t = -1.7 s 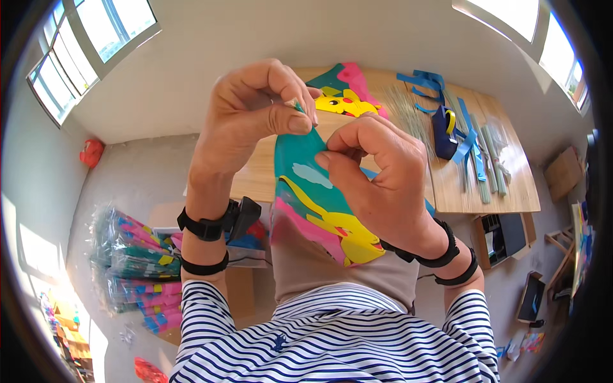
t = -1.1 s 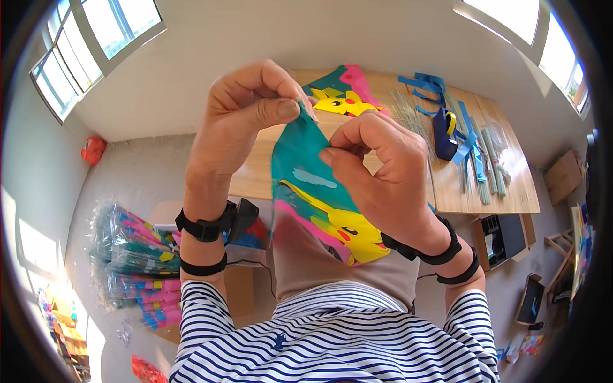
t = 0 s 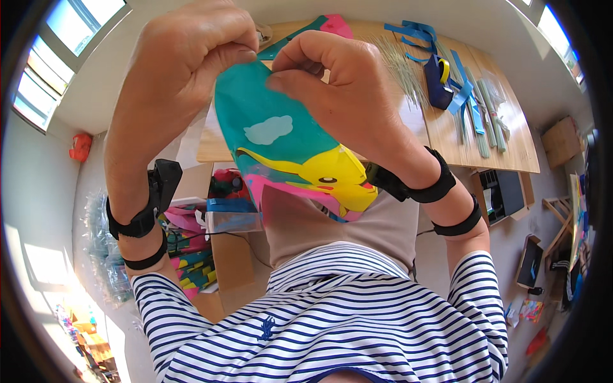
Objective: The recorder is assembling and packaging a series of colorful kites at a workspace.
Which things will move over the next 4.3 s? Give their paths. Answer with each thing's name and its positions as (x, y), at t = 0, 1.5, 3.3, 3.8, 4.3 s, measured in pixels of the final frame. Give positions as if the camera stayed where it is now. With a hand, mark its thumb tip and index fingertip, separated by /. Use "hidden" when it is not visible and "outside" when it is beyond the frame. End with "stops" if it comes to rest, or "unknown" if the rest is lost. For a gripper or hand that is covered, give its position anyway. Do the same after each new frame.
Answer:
teal and pink Pikachu kite with blue ribbon tails: (302, 158) (291, 117) (434, 58) (321, 95) (323, 106)
left hand: (236, 47)/(239, 45) (190, 42)/(189, 49) outside (275, 126)/(275, 126) (280, 144)/(280, 144)
right hand: (282, 79)/(291, 72) (354, 122)/(354, 78) unknown

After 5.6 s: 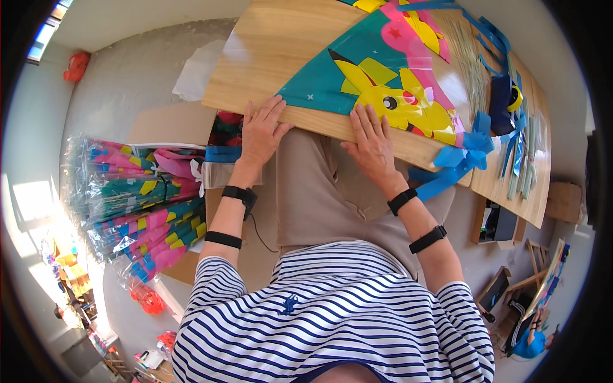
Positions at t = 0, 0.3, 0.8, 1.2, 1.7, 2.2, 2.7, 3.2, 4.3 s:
teal and pink Pikachu kite with blue ribbon tails: (383, 84) (384, 83) (386, 85) (388, 81) (390, 82) (401, 84) (392, 82) (387, 84) (405, 92)
left hand: (289, 125)/(283, 102) (304, 127)/(306, 100) (335, 143)/(341, 116) (342, 140)/(349, 116) (373, 131)/(379, 123) (368, 118)/(372, 117) (365, 118)/(369, 115) (410, 157)/(419, 135) (412, 161)/(420, 130)
right hand: (344, 145)/(353, 113) (340, 144)/(352, 112) (357, 151)/(377, 116) (390, 157)/(415, 126) (427, 176)/(442, 152) (490, 178)/(496, 177) (466, 129)/(457, 129) (476, 133)/(472, 128) (589, 168)/(585, 158)

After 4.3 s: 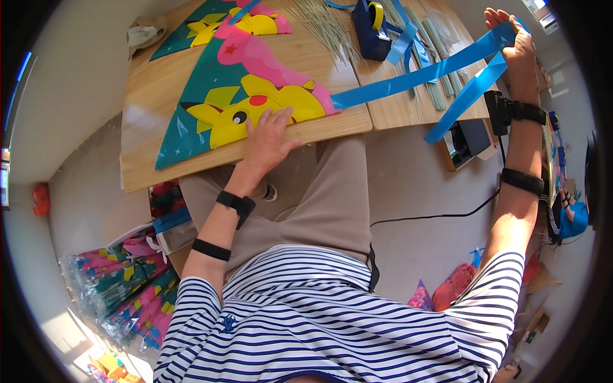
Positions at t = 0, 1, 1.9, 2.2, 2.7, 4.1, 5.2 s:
left hand: (298, 144)/(288, 113) (196, 108)/(204, 102) (162, 119)/(165, 121) (103, 141)/(108, 135) (103, 203)/(101, 211) (191, 154)/(185, 145) (218, 150)/(215, 144)
right hand: (507, 14)/(495, 8) (291, 130)/(290, 119) (316, 137)/(327, 104) unknown

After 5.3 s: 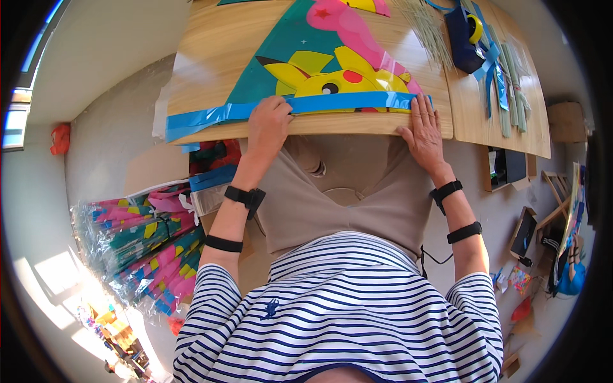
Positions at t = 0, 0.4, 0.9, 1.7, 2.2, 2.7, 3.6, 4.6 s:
teal and pink Pikachu kite with blue ribbon tails: (326, 67) (328, 67) (325, 66) (309, 63) (313, 64) (317, 65) (319, 68) (316, 64)
left hand: (290, 118)/(289, 111) (285, 117)/(287, 111) (289, 121)/(290, 111) (301, 120)/(299, 103) (298, 126)/(300, 109) (293, 128)/(295, 108) (294, 129)/(294, 115) (264, 114)/(264, 109)
right hand: (400, 127)/(416, 99) (400, 129)/(416, 100) (408, 119)/(418, 95) (250, 122)/(254, 107) (251, 93)/(253, 93) (310, 68)/(313, 75) (331, 101)/(336, 97) (331, 103)/(334, 96)

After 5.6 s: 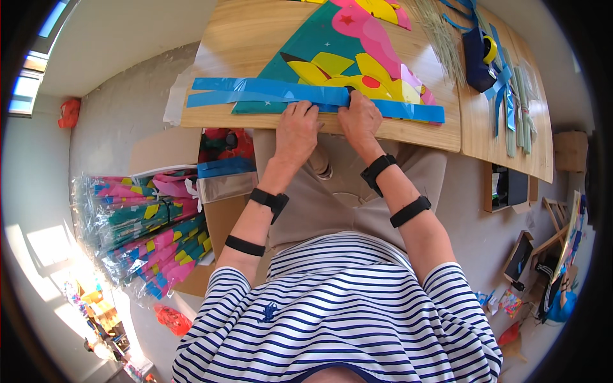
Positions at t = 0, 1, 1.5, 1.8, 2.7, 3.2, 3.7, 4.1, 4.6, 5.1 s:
left hand: (319, 125)/(317, 109) (318, 124)/(315, 109) (316, 123)/(313, 108) (316, 124)/(313, 108) (316, 124)/(313, 108) (301, 106)/(300, 98) (300, 90)/(295, 83) (306, 92)/(299, 77) (307, 82)/(302, 73) (310, 88)/(307, 79)
right hand: (347, 105)/(351, 99) (404, 110)/(406, 108) (411, 113)/(414, 112) (413, 111)/(415, 104) (411, 117)/(409, 112) (418, 129)/(412, 111) stops

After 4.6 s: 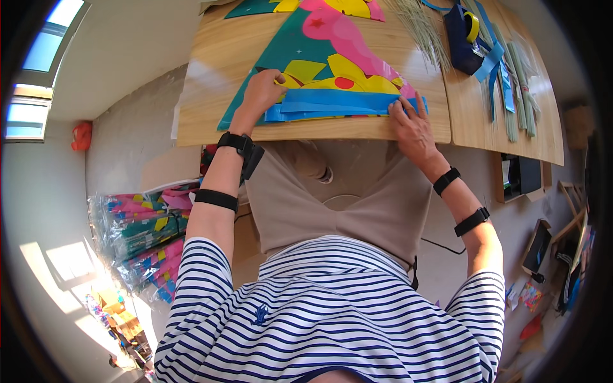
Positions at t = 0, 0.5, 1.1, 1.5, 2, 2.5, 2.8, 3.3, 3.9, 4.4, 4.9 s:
left hand: (286, 91)/(281, 83) (292, 96)/(287, 88) (290, 96)/(286, 88) (286, 99)/(284, 91) (290, 100)/(283, 95) (288, 98)/(282, 102) (290, 112)/(283, 115) (291, 113)/(282, 115) (291, 119)/(295, 114) unknown
right hand: (401, 123)/(393, 105) (401, 122)/(393, 105) (401, 122)/(394, 105) (401, 122)/(394, 105) (401, 121)/(394, 105) (400, 122)/(394, 104) (400, 122)/(394, 104) (400, 123)/(394, 104) (400, 122)/(394, 105) (411, 110)/(412, 96) (399, 88)/(396, 84)

